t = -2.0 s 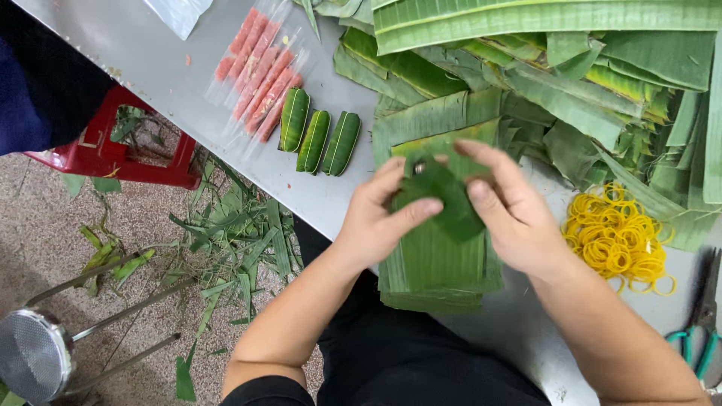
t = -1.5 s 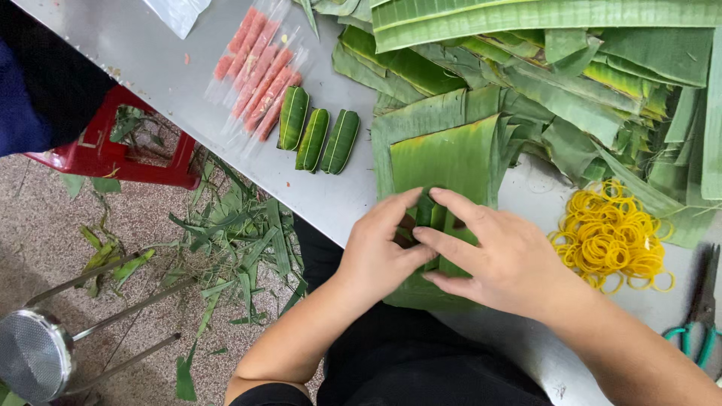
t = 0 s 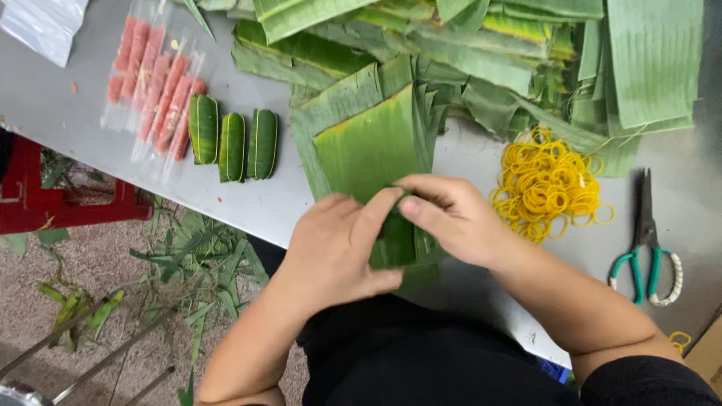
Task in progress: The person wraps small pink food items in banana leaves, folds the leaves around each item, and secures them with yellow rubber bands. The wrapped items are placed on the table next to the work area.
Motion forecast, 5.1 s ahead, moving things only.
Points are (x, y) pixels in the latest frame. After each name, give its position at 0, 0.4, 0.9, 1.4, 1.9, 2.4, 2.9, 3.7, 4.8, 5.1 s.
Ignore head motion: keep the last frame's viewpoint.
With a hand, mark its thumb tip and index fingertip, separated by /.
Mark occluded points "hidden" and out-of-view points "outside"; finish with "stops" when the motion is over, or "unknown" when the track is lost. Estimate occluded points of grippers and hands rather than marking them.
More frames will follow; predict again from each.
rolled banana leaf parcel: (395, 235) (421, 257) (418, 251) (394, 266) (357, 215) (325, 236) (349, 233) (422, 335) (263, 208) (372, 206)
yellow rubber band: hidden hidden (562, 174) (432, 223) (395, 218) (396, 223) (375, 249) hidden (382, 197) (382, 200)
left hand: (392, 271)/(390, 186) (410, 286)/(424, 206) (430, 299)/(402, 203) (398, 332)/(388, 199) (367, 270)/(358, 174) (330, 291)/(340, 188) (332, 285)/(352, 188) (399, 402)/(416, 247) (226, 246)/(295, 162) (389, 243)/(350, 172)
right hand: (406, 204)/(390, 196) (435, 220)/(415, 214) (550, 171)/(557, 168) (439, 229)/(435, 218) (396, 225)/(394, 215) (399, 210)/(392, 212) (381, 247)/(387, 239) (394, 229)/(390, 215) (525, 109)/(523, 155) (440, 257)/(417, 236)

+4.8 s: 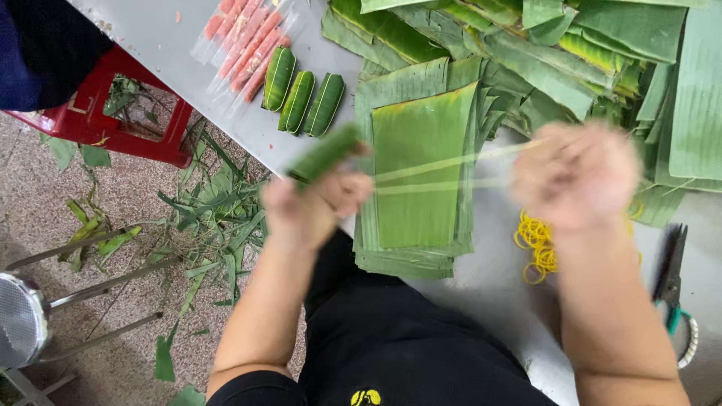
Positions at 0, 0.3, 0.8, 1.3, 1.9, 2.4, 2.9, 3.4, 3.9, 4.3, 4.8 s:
rolled banana leaf parcel: (325, 155) (415, 188) (425, 208) (420, 228) (426, 227) (303, 100) (306, 92) stops
yellow rubber band: (434, 175) (429, 183) (420, 204) (443, 188) (447, 228) (373, 156) (306, 92) stops
large banana leaf: hidden hidden hidden hidden outside outside outside (509, 25) (509, 1) (450, 26) (582, 13)
left hand: (289, 174)/(361, 125) (419, 231)/(406, 149) (412, 238)/(441, 177) (439, 257)/(409, 199) (423, 284)/(443, 179) (321, 145)/(291, 71) (342, 132)/(341, 96) (374, 48)/(395, 44) (282, 50)/(279, 44) (340, 50)/(378, 41) (314, 42)/(328, 46)
right hand: (590, 129)/(577, 172) (473, 248)/(454, 225) (424, 264)/(431, 249) (437, 209)/(430, 155) (449, 207)/(429, 207) (488, 35)/(488, 29) outside (534, 82)/(495, 131) (610, 38)/(592, 50) (494, 102)/(487, 132) (559, 39)/(552, 58)

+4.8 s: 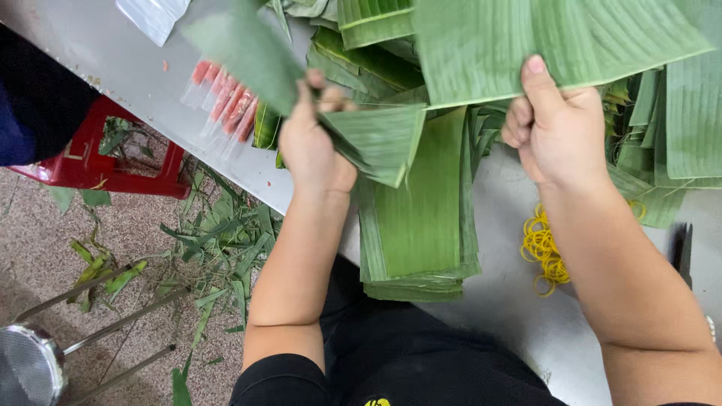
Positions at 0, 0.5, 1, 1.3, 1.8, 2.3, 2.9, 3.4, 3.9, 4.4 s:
large banana leaf: (553, 45) (549, 14) (558, 17) stops
banana leaf strip: (322, 113) (200, 162) (401, 260) (407, 298) (438, 242) (425, 196) stops
pink meat stick in plastic: (217, 41) (217, 41) (217, 41) (217, 41) (217, 41) (217, 41) (187, 35) (387, 197) (399, 199) (411, 204)
left hand: (301, 84)/(315, 86) (270, 197)/(281, 181) (376, 203)/(407, 200) (429, 277)/(437, 255) (411, 263)/(411, 239) (218, 53)/(197, 37) (199, 44)/(179, 21) (394, 201)/(390, 164) (361, 197)/(376, 183) (242, 224)/(224, 178)
right hand: (538, 59)/(535, 77) outside/(490, 17) (429, 270)/(402, 258) (427, 260)/(438, 237) (454, 239)/(440, 222) (428, 260)/(398, 237) (409, 269)/(400, 234) (426, 239)/(414, 212) (437, 223)/(420, 217) (444, 231)/(437, 213)

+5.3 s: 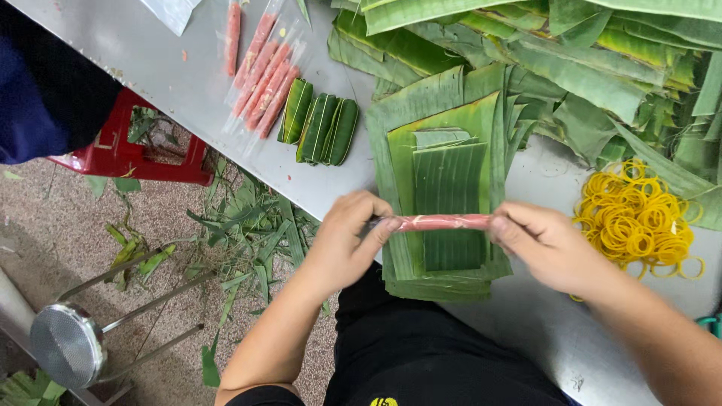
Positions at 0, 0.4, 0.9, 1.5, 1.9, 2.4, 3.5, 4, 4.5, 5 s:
yellow-edged banana leaf wrapper: (442, 118) (442, 118) (442, 118) (442, 118) (442, 118) (442, 118) (442, 118) (443, 173) (447, 153) (446, 134)
banana leaf strip: (449, 197) (449, 197) (449, 197) (454, 187) (450, 181) (449, 166) (453, 196) (448, 206) hidden hidden
pink meat stick in plastic: (442, 223) (451, 219) (448, 196) (450, 228) hidden hidden hidden hidden hidden hidden
left hand: (395, 227)/(386, 222) (418, 223)/(407, 231) (413, 237)/(424, 206) (434, 254)/(432, 235) (437, 246)/(434, 230) (428, 211)/(434, 194) (438, 209)/(436, 195) (439, 219)/(443, 195) (436, 195)/(437, 180) (434, 159)/(438, 109)
right hand: (495, 224)/(494, 242) (477, 231)/(494, 227) (469, 243)/(464, 210) (467, 261)/(458, 236) (458, 244)/(456, 218) (460, 210)/(452, 183) (461, 218)/(459, 197) (456, 219)/(456, 194) (452, 199)/(452, 175) (454, 166)/(456, 126)

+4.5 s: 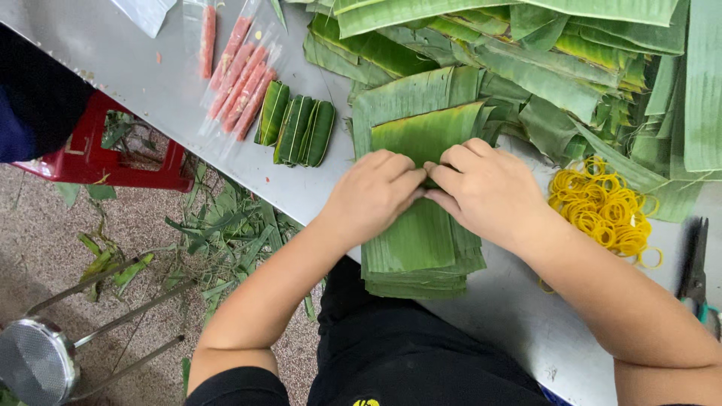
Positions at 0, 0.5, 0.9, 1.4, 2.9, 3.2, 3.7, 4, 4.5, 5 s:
yellow-edged banana leaf wrapper: (426, 152) (425, 134) (430, 208) (424, 216) (457, 267) (461, 270) (455, 264) (463, 270) (465, 289) (429, 227)
yellow rubber band: hidden hidden hidden hidden hidden hidden hidden (599, 176) (517, 200) (425, 226)
left hand: (417, 193)/(417, 178) (414, 158)/(416, 109) (444, 233)/(439, 186) (432, 242)/(423, 181) (447, 304)/(445, 219) (453, 295)/(461, 224) (459, 303)/(440, 216) (463, 314)/(453, 221) (443, 349)/(476, 234) (425, 278)/(418, 179)
right hand: (433, 196)/(432, 173) (434, 164)/(434, 125) (466, 218)/(461, 163) (433, 266)/(423, 228) (463, 233)/(450, 209) (467, 238)/(452, 228) (604, 186)/(610, 182) (605, 183)/(613, 181) (485, 259)/(485, 250) (446, 288)/(452, 286)

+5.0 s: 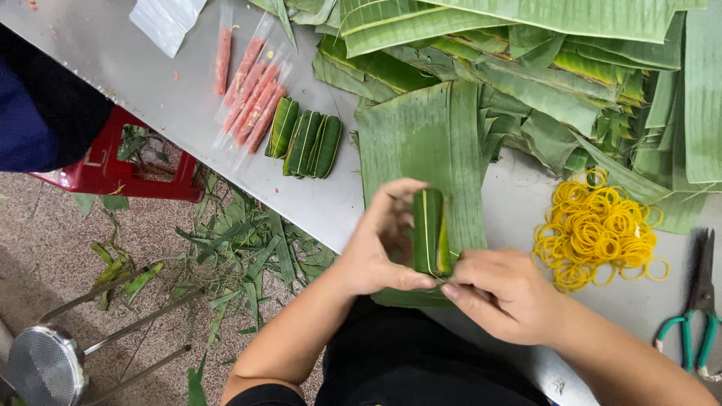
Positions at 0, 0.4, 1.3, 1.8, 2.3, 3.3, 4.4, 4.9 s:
yellow-edged banana leaf wrapper: (431, 232) (365, 184) (439, 266) (286, 146) (284, 129) stops
yellow rubber band: (428, 231) (424, 234) (463, 267) (279, 150) hidden hidden (279, 139) (279, 139)
large banana leaf: (564, 16) (564, 16) (564, 16) (564, 16) (474, 48) hidden (501, 18) (501, 18)
banana leaf strip: hidden hidden hidden hidden hidden (239, 135) (511, 220) (409, 272)
left hand: (427, 282)/(421, 186) (390, 220)/(361, 149) (439, 317)/(451, 216) (308, 189)/(261, 123) (298, 110)/(324, 89) (251, 195)/(226, 167) (444, 263)/(464, 255) (407, 220)/(417, 219)
right hand: (448, 292)/(454, 291) (502, 328)/(465, 315) (467, 248)/(444, 236) (502, 107)/(505, 85) (555, 82)/(541, 66) unknown

